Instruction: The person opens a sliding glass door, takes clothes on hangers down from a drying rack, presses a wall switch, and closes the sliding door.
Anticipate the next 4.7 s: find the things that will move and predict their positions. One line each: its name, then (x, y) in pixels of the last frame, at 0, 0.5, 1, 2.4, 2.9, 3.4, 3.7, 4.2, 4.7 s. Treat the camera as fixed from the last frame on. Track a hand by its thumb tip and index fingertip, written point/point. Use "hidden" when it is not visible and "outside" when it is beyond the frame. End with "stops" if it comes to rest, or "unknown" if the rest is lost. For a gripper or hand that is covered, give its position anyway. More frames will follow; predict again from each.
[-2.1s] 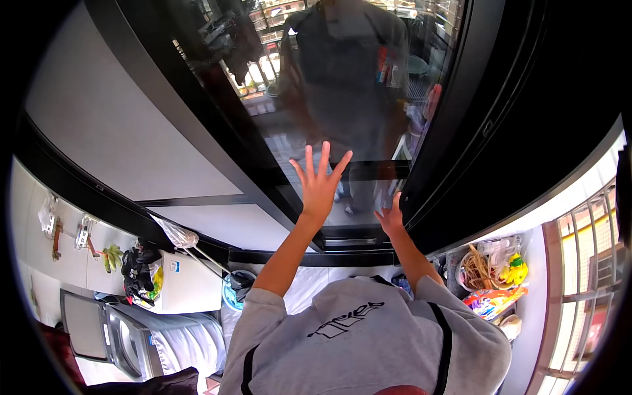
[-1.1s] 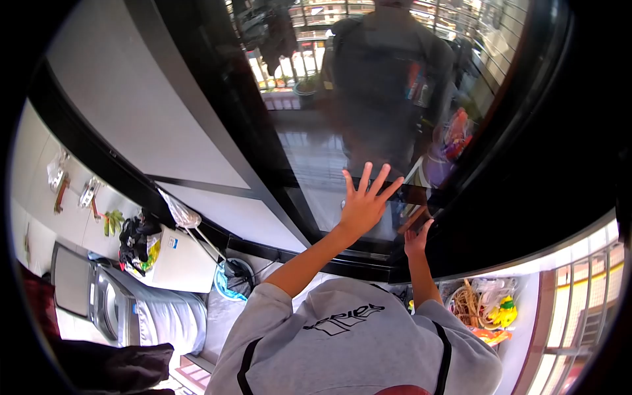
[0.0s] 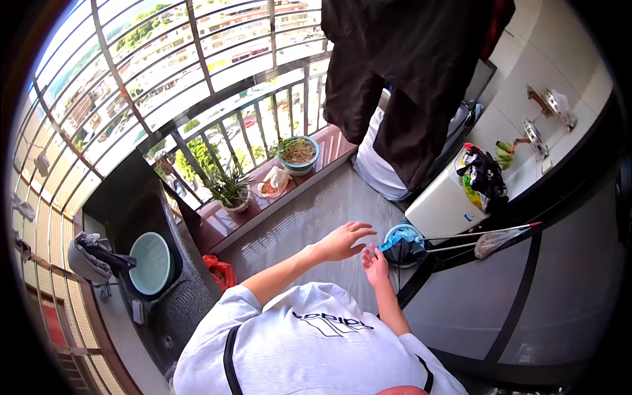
left hand: (365, 243)/(377, 230) (307, 189)/(312, 177) (326, 103)/(331, 95) outside unknown
right hand: (376, 244)/(370, 240) (327, 193)/(323, 194) (353, 128)/(348, 128) outside unknown

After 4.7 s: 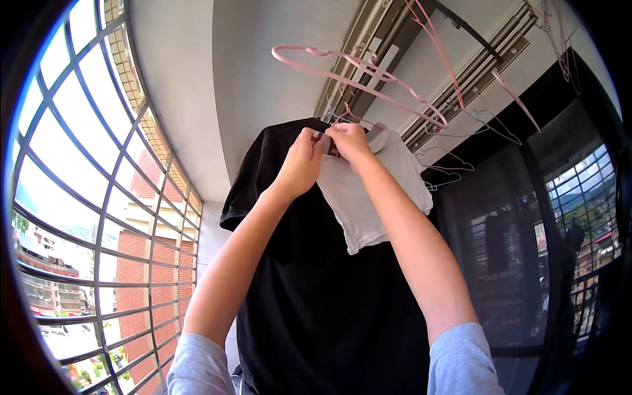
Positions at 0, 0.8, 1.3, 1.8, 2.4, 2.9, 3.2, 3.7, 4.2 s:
white boxer shorts on a pink hanger: (370, 190) (365, 185) (390, 201) (418, 219) (393, 228) (387, 224) (372, 240) (381, 259) (380, 264)
black T-shirt on a blue hanger: (321, 272) (321, 272) (336, 270) (346, 250) (337, 222) (322, 219) (316, 258) (323, 303) (322, 315)
left hand: (324, 141)/(322, 136) (281, 126)/(279, 126) (275, 125)/(271, 124) (311, 122)/(297, 127) (306, 128)/(301, 134) (276, 133)/(275, 140) (286, 155)/(289, 169) (328, 208)/(326, 200) (296, 167)/(305, 179)
right hand: (330, 130)/(329, 132) (304, 133)/(312, 129) (338, 150)/(344, 141) (370, 181)/(376, 169) (360, 183)/(366, 173) (343, 177)/(348, 167) (333, 169)/(344, 160) (343, 183)/(354, 182) (345, 185)/(365, 178)

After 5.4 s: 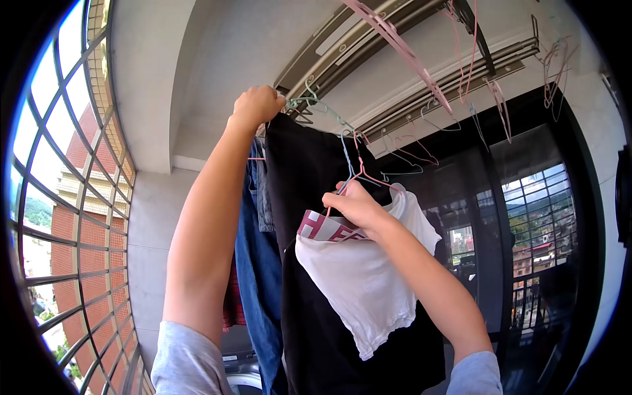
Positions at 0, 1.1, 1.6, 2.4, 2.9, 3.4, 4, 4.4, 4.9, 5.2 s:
white boxer shorts on a pink hanger: (363, 272) (361, 258) (359, 281) outside outside outside (382, 394) (387, 386) (408, 380) (421, 377)
black T-shirt on a blue hanger: (341, 341) (332, 334) (321, 348) outside outside outside outside (352, 389) hidden hidden
black trousers on a green hanger: (306, 188) (294, 180) (282, 243) outside outside outside outside hidden hidden hidden
left hand: (279, 95)/(270, 102) (253, 103)/(260, 105) (270, 191)/(283, 201) (377, 375)/(389, 379) (421, 393)/(426, 384) (295, 309)/(296, 290) (218, 142)/(213, 130) (232, 138)/(229, 129) (231, 137)/(228, 130) (225, 124)/(226, 119)
right hand: (325, 200)/(331, 197) (324, 191)/(331, 182) (329, 200)/(335, 194) (413, 353)/(412, 347) (449, 357)/(445, 353) (426, 347)/(425, 342) (401, 353)/(403, 349) (398, 353)/(400, 351) (400, 357)/(395, 357) (405, 358)/(402, 358)

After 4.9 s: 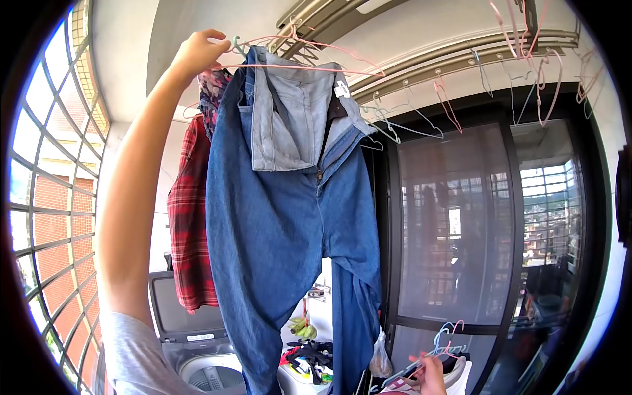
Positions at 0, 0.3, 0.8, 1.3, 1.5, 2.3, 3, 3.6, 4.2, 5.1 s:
white boxer shorts on a pink hanger: (434, 385) (447, 379) (454, 379) (439, 376) (440, 368) (371, 267) (278, 177) (281, 187) (285, 192) (287, 183)
black T-shirt on a blue hanger: hidden hidden hidden hidden hidden (276, 319) (264, 303) (255, 303) (258, 301) (256, 297)
black trousers on a green hanger: hidden hidden hidden hidden hidden (254, 373) (229, 348) (220, 341) (221, 334) (216, 336)
blue jeans on a green hanger: (296, 222) (296, 222) (282, 213) (262, 213) (258, 217) (262, 176) (256, 41) (257, 52) (261, 58) (253, 58)
empty pink wire hanger: (296, 57) (297, 56) (308, 49) (297, 44) (283, 40) (292, 36) stops
left hand: (225, 40)/(222, 37) (220, 25)/(222, 24) (223, 25)/(215, 35) (223, 24)/(219, 22) (238, 43)/(224, 19) (265, 40)/(250, 29) (248, 28)/(246, 28) (240, 35)/(242, 37) (242, 34)/(246, 38) (226, 41)/(229, 39)
right hand: (424, 358)/(418, 357) (429, 357)/(425, 358) (436, 357)/(434, 358) (420, 356)/(418, 358) (415, 350)/(413, 350) (394, 123)/(387, 122) (301, 55)/(295, 55) (297, 82)/(289, 84) (298, 84)/(296, 88) (303, 81)/(308, 93)

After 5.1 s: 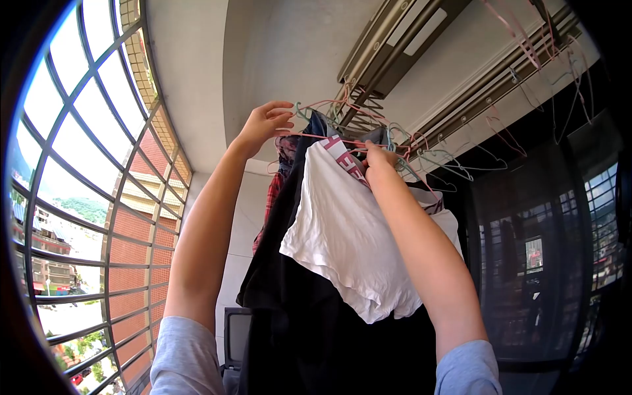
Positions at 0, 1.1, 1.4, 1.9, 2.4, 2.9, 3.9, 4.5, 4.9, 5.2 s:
white boxer shorts on a pink hanger: (360, 232) (360, 238) (373, 250) (416, 334) outside outside (454, 365) (447, 365) (449, 367) (453, 366)
black T-shirt on a blue hanger: (326, 331) (326, 339) (341, 352) outside outside outside (448, 375) (440, 375) (443, 377) (445, 377)
black trousers on a green hanger: (281, 360) (286, 368) (294, 376) outside outside outside (431, 375) stops
blue jeans on a green hanger: (318, 126) (309, 136) (308, 152) (389, 339) stops
left hand: (291, 114)/(294, 111) (282, 108)/(292, 105) (272, 114)/(284, 98) (359, 217)/(372, 203) outside/(476, 378) (459, 384)/(456, 376) (431, 344)/(420, 340) stops
right hand: (366, 140)/(372, 149) (367, 147)/(361, 147) (381, 156)/(378, 158) (438, 234)/(435, 234) (500, 350)/(498, 345) (498, 363)/(496, 361) (465, 348)/(465, 345) (457, 348)/(456, 345) stops

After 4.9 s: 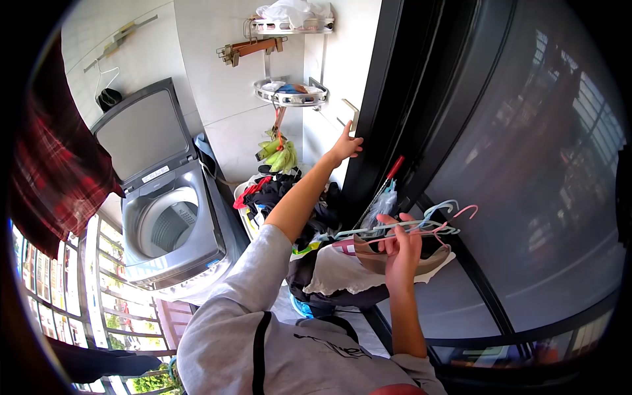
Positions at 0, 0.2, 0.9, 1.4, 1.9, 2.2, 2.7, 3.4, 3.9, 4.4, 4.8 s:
white boxer shorts on a pink hanger: (363, 269) (370, 269) (385, 274) (391, 278) (393, 280) (395, 282) (396, 284) stops
black T-shirt on a blue hanger: (341, 296) (344, 298) (357, 300) (366, 304) (368, 307) (369, 308) (369, 311) (367, 314) (370, 313) stops
black trousers on a green hanger: (301, 281) (308, 279) (324, 279) (330, 280) (334, 282) (336, 283) (336, 286) (333, 290) (337, 288) stops
right hand: (400, 226)/(402, 214) (400, 228)/(401, 217) (412, 237)/(410, 224) (419, 240)/(419, 225) unknown

